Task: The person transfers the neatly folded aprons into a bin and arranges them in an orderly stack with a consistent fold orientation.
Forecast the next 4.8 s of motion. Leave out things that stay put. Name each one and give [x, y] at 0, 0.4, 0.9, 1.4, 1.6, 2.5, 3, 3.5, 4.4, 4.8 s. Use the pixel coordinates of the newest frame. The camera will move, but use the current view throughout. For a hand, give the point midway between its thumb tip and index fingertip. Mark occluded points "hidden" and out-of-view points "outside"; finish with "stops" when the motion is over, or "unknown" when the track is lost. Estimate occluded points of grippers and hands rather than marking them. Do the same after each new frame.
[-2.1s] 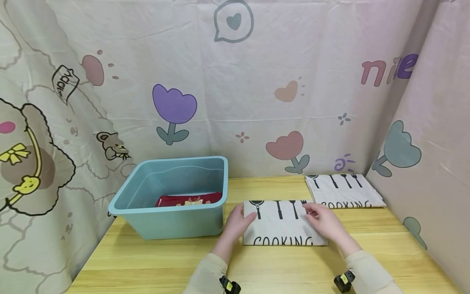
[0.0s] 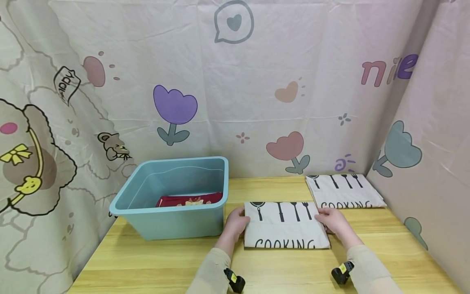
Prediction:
folded white apron with cooking print: [285, 225] [285, 224] [287, 222] [290, 216] [292, 215] [300, 203] [295, 193] [279, 186] [244, 181] [232, 179]
left hand: [242, 214] [241, 214] [242, 212] [244, 207] [245, 205] [248, 191] [241, 180] [224, 173] [189, 168] [176, 167]
right hand: [315, 215] [316, 215] [319, 212] [324, 207] [326, 204] [337, 188] [333, 177] [319, 169] [288, 163] [275, 164]

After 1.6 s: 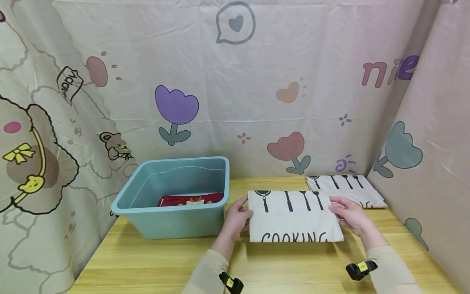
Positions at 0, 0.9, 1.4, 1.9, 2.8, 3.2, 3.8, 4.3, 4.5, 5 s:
folded white apron with cooking print: [293, 215] [301, 203] [296, 193] [280, 186] [245, 181] [233, 179] [211, 181] [195, 178] [190, 177] [181, 176]
left hand: [246, 205] [249, 191] [242, 180] [225, 173] [191, 168] [177, 166] [158, 168] [144, 167] [139, 166] [132, 165]
right hand: [327, 205] [338, 188] [334, 177] [320, 169] [289, 163] [276, 164] [252, 165] [235, 163] [230, 162] [220, 162]

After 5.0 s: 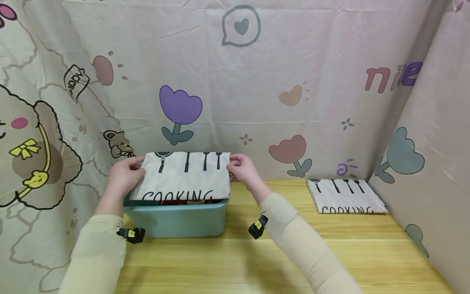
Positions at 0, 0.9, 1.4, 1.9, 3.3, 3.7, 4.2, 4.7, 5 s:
folded white apron with cooking print: [184, 176] [180, 180] [189, 198] stops
left hand: [135, 164] [132, 167] [139, 171] [150, 179] [179, 195] [188, 198] [201, 203] [219, 204] [230, 205]
right hand: [222, 163] [219, 166] [236, 166] [256, 178] [307, 194] [317, 200] [322, 207] [321, 209] [319, 211]

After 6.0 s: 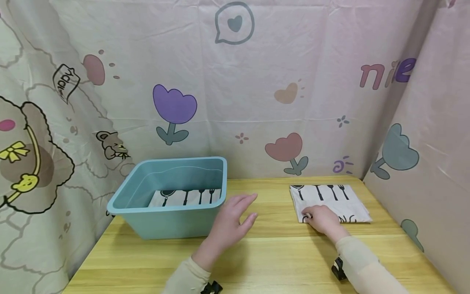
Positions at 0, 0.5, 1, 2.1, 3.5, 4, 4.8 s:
folded white apron with cooking print: [329, 203] [317, 207] [302, 212] [292, 220] stops
left hand: [253, 207] [252, 211] [250, 212] [245, 216] [250, 214] stops
right hand: [301, 219] [290, 225] [276, 232] [268, 234] [318, 214] [320, 217] [322, 217]

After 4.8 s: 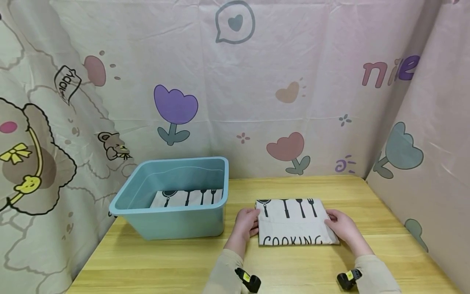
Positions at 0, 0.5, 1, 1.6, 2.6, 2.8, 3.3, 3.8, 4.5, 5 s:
folded white apron with cooking print: [295, 221] [295, 223] [293, 222] [293, 218] [298, 202] [296, 199] [283, 192] [265, 185] [234, 180] [213, 179]
left hand: [253, 212] [255, 214] [252, 214] [250, 211] [250, 194] [249, 190] [233, 182] [215, 176] [185, 171] [164, 170]
right hand: [325, 217] [324, 218] [322, 216] [323, 211] [332, 193] [332, 189] [318, 182] [301, 174] [273, 169] [250, 168]

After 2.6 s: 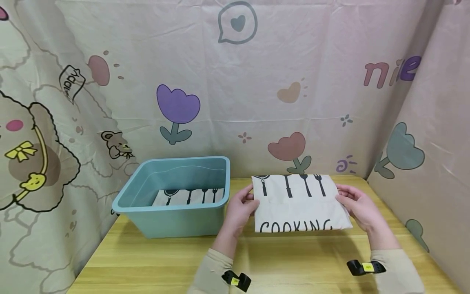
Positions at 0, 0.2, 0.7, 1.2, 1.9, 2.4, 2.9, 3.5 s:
folded white apron with cooking print: [299, 202] [297, 198] [285, 192] [267, 184] [236, 180] [215, 178] [195, 177] hidden
left hand: [252, 193] [250, 189] [235, 181] [216, 175] [187, 170] [167, 168] [151, 170] unknown
right hand: [333, 193] [333, 189] [319, 182] [302, 173] [274, 168] [251, 167] [232, 166] unknown

